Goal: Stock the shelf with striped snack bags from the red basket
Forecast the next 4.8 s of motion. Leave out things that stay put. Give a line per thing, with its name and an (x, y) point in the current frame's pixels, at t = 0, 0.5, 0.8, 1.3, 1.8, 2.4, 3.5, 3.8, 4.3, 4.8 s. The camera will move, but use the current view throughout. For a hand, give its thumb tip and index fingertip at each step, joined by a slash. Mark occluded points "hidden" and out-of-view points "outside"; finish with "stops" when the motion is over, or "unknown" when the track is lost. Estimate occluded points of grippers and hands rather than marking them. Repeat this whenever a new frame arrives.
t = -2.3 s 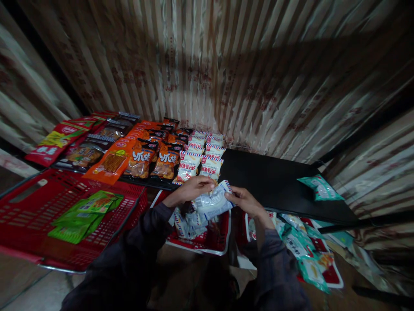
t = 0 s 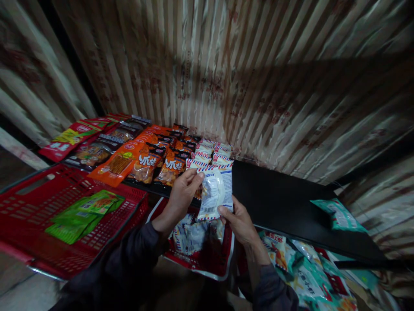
white snack bag with striped edges: (216, 191) (215, 194) (216, 194) (217, 195) (216, 194) (224, 182) (223, 178) (214, 184) (212, 195) (208, 193)
left hand: (206, 174)/(204, 179) (201, 176)/(200, 186) (201, 176)/(197, 189) (201, 176)/(199, 190) (202, 173)/(200, 188) (222, 197)/(218, 190) (220, 194)/(216, 188) (206, 177)/(197, 164) (203, 174)/(197, 177) (200, 174)/(196, 178)
right hand: (219, 207)/(217, 200) (216, 212)/(217, 205) (217, 214)/(218, 207) (218, 214)/(219, 210) (216, 214)/(217, 207) (228, 199)/(229, 192) (231, 198)/(229, 195) (226, 200)/(225, 199) (229, 201)/(228, 211) (232, 205)/(227, 187)

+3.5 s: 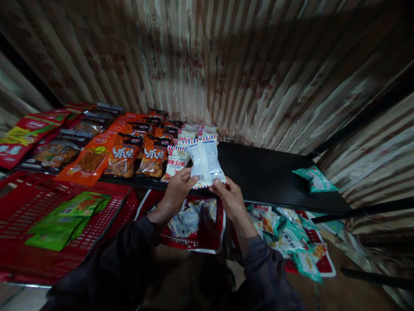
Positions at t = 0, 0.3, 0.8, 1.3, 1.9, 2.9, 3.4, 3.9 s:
white snack bag with striped edges: (205, 162) (196, 168) (196, 180) (191, 179) (192, 178) (199, 173) (193, 174) (202, 184)
left hand: (203, 177)/(200, 172) (186, 162)/(176, 150) (182, 160)/(178, 163) (180, 160)/(176, 165) (174, 155)/(180, 159) (180, 157)/(179, 161) (188, 163)/(186, 161) (203, 174)/(199, 172)
right hand: (215, 180)/(213, 178) (210, 183)/(210, 182) (213, 183)/(214, 193) (217, 186)/(210, 170) (213, 194)/(210, 178) (210, 183)/(202, 185) (214, 185)/(206, 182) (212, 180)/(209, 175)

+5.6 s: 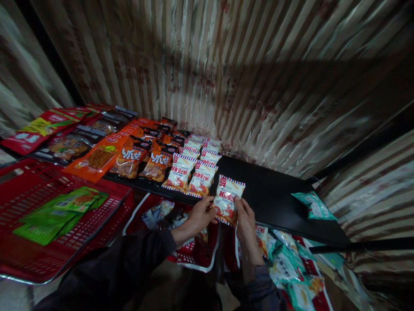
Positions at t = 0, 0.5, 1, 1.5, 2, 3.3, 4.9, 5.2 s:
white snack bag with striped edges: (228, 200) (236, 182) (239, 156) (231, 153) (227, 151) (227, 157) stops
left hand: (220, 210)/(220, 201) (229, 192)/(226, 182) (236, 166)/(230, 157) (230, 160)/(226, 156) (228, 158)/(226, 156) (233, 167)/(235, 168) (169, 224)/(173, 209) unknown
right hand: (236, 196)/(233, 196) (240, 192)/(243, 187) (241, 163)/(245, 161) (233, 158)/(236, 156) (230, 156)/(230, 154) (231, 166)/(230, 164) (174, 245)/(171, 239) (169, 242)/(165, 232)

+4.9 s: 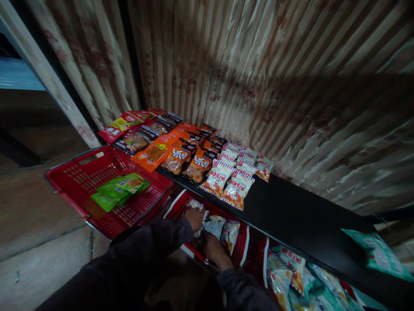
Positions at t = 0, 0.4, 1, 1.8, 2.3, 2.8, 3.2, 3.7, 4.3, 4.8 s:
white snack bag with striped edges: (214, 227) (214, 227) (215, 225) (214, 233) (210, 231) (216, 228) (223, 215) (239, 207) (245, 206) (249, 211)
right hand: (201, 242)/(198, 235) (199, 238)/(195, 227) (202, 231)/(204, 220) (217, 236)/(215, 234) (206, 244)/(207, 238) (215, 235)/(218, 238) (236, 217)/(237, 223) (262, 203)/(259, 198) (271, 199)/(266, 196) (275, 203)/(270, 199)

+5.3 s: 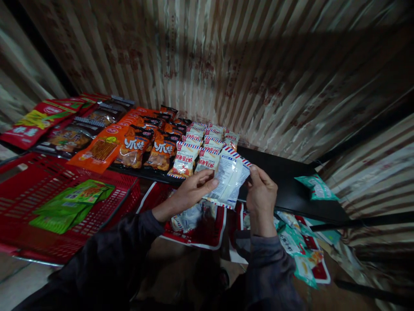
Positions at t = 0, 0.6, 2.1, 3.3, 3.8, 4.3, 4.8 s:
white snack bag with striped edges: (228, 176) (238, 178) (204, 164) (193, 171) (195, 172) (205, 170) (204, 171)
left hand: (222, 184)/(220, 184) (224, 196)/(223, 200) (183, 156)/(181, 141) (182, 149)/(178, 154) (183, 148)/(180, 153) (185, 152)/(182, 153) (186, 152)/(182, 153)
right hand: (252, 167)/(248, 166) (260, 168)/(258, 167) (213, 181)/(216, 170) (210, 184)/(208, 173) (213, 182)/(214, 174) (228, 177)/(232, 172) (227, 178)/(230, 172)

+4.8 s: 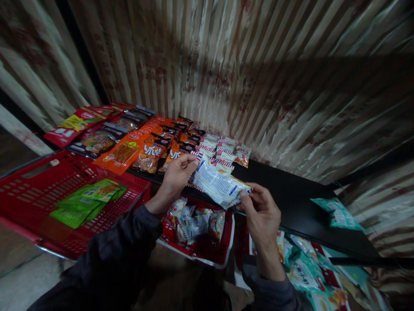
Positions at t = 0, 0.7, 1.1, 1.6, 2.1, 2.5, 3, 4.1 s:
white snack bag with striped edges: (219, 183) (210, 188) (207, 187) (208, 188) (223, 206) (232, 204) (229, 204) (223, 184)
left hand: (203, 162)/(198, 163) (203, 159)/(204, 165) (208, 168)/(205, 167) (205, 167)/(203, 166) (224, 184)/(222, 182) (234, 199)/(233, 193) (232, 196)/(230, 193) (220, 180)/(219, 180)
right hand: (242, 192)/(244, 186) (196, 218)/(189, 212) (193, 216)/(187, 211) (220, 200)/(219, 193) (242, 189)/(238, 188) (251, 187)/(247, 185) (251, 185)/(246, 183) (233, 190)/(232, 185)

